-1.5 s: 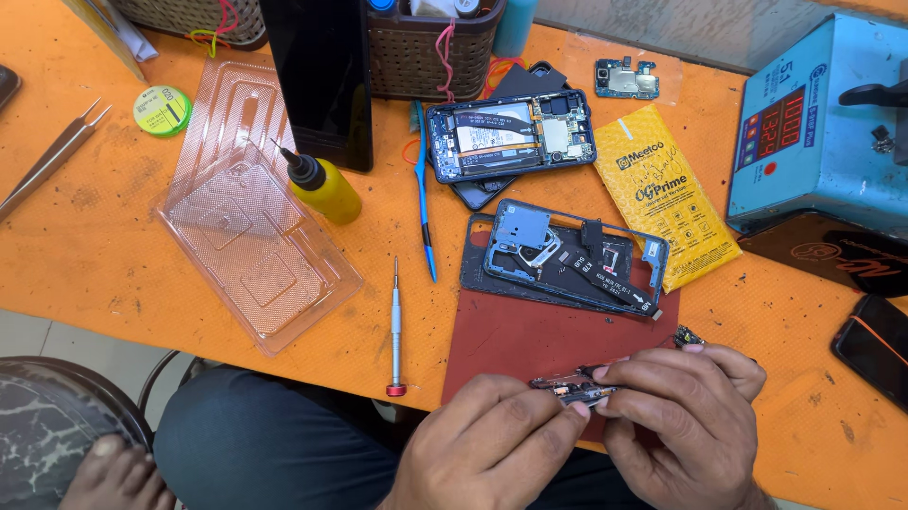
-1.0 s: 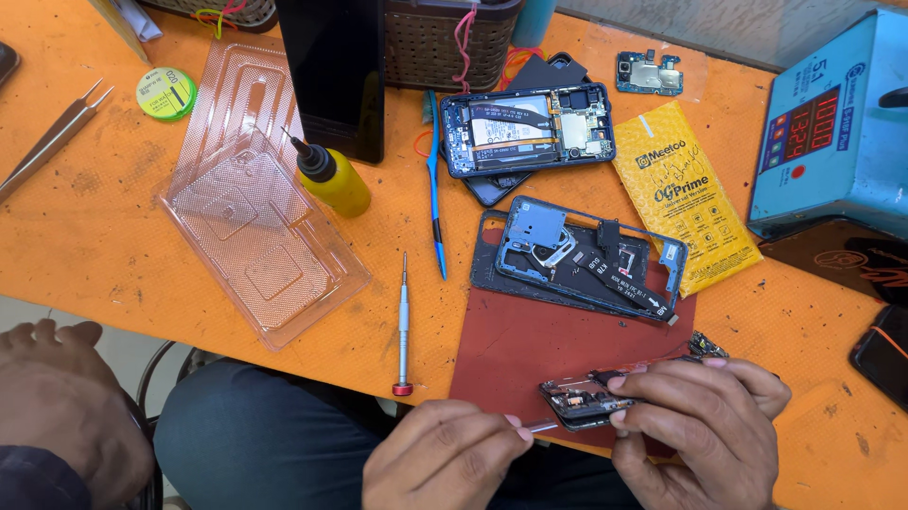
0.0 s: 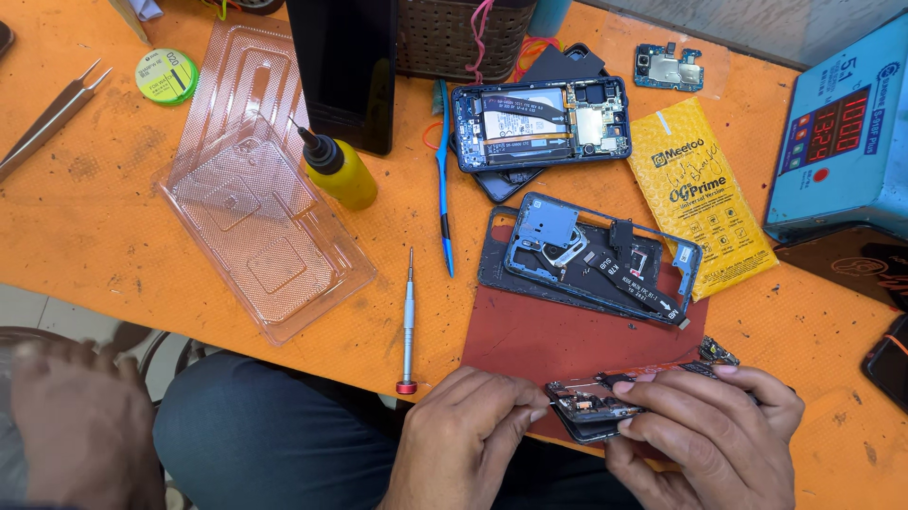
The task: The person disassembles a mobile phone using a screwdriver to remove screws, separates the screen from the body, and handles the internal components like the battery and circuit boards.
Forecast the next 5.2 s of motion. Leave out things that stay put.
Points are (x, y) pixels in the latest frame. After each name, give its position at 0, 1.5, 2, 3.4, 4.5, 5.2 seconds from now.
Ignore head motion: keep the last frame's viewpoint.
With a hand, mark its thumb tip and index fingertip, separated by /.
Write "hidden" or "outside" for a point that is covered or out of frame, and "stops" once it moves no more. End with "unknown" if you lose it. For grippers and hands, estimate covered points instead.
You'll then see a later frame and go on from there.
phone body with silver midframe: (617, 392) (764, 491) (713, 450) (762, 482) (744, 490) (734, 490)
phone screen with printed film: (590, 436) outside (804, 466) outside (840, 491) (810, 485)
black and orange phone battery: hidden (695, 482) (669, 443) (713, 463) (700, 474) (691, 481)
left hand: (531, 415)/(532, 400) outside/(690, 467) outside/(679, 409) outside/(726, 425) outside/(733, 408) outside/(719, 398)
right hand: (612, 417)/(633, 421) (818, 488)/(806, 471) (886, 475)/(739, 369) outside outside/(802, 484) outside/(795, 487)

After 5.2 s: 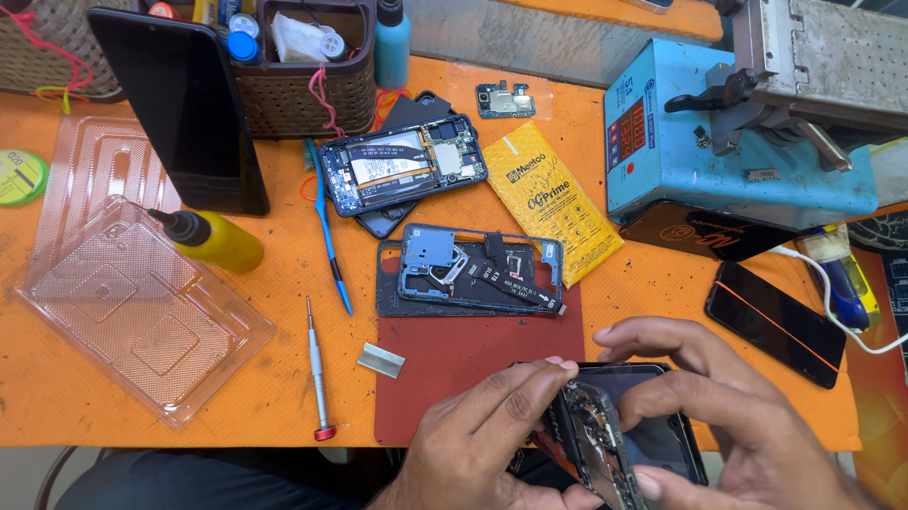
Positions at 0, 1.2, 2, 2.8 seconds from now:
phone body with silver midframe: (585, 439) (549, 446) (505, 420) (446, 407)
phone screen with printed film: (645, 418) (630, 395) (639, 380) (642, 372)
left hand: (595, 505)/(560, 365) (573, 498)/(536, 374) (551, 474)/(487, 348) (489, 451)/(424, 352)
right hand: (643, 465)/(634, 423) (640, 393)/(631, 357) (671, 378)/(665, 343) (686, 375)/(683, 329)

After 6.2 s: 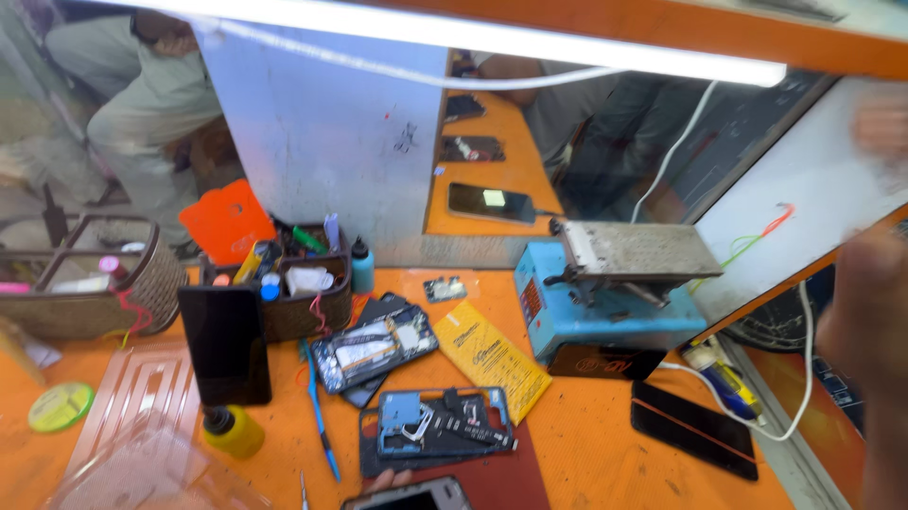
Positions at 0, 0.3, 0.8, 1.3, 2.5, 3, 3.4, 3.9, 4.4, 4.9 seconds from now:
phone body with silver midframe: (411, 499) (431, 506) outside (453, 466) outside outside (474, 509) outside outside outside
left hand: (362, 495)/(368, 461) outside/(402, 459) outside/(432, 452) outside/(425, 451) outside/(408, 500) (460, 496)/(466, 485) (386, 479)/(396, 444) outside/(365, 480) outside/(387, 480) outside/(444, 499)
right hand: (798, 216)/(780, 181) (564, 426)/(543, 389) (479, 496)/(469, 496) (487, 460)/(475, 447) outside outside/(494, 464) outside/(486, 458) outside/(475, 459) outside/(479, 479) outside

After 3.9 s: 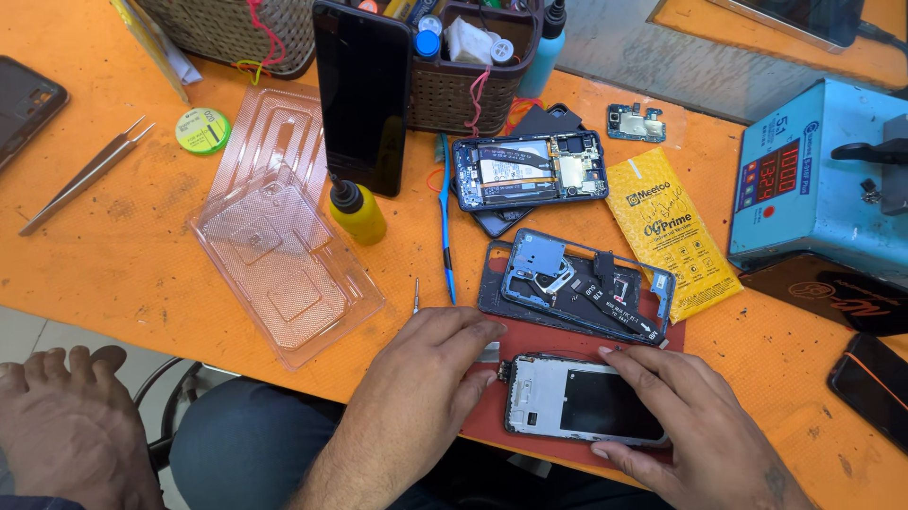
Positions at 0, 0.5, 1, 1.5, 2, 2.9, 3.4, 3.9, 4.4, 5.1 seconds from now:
phone body with silver midframe: (589, 402) (588, 411) (593, 455) (593, 452) (604, 424) (633, 477) (645, 473) (659, 448) (617, 423) (601, 407)
black and orange phone battery: hidden hidden hidden hidden (600, 378) (595, 399) (661, 337) (727, 274) (706, 274) (706, 274)
left hand: (485, 381)/(492, 331) (519, 392)/(519, 343) (569, 412)/(584, 390) (543, 413)/(563, 405) (544, 415)/(565, 391) (553, 488)/(575, 472) (543, 480)/(564, 466) (556, 447)/(581, 433) (581, 391)/(582, 367) (541, 370)/(564, 317)
right hand: (600, 454)/(610, 353) (598, 459)/(609, 375) (623, 468)/(630, 455) (620, 462)/(634, 443) (629, 444)/(637, 399) (604, 434)/(594, 359) (742, 359)/(753, 332) (720, 315)/(726, 277) (611, 477)/(632, 371) (600, 434)/(612, 362)

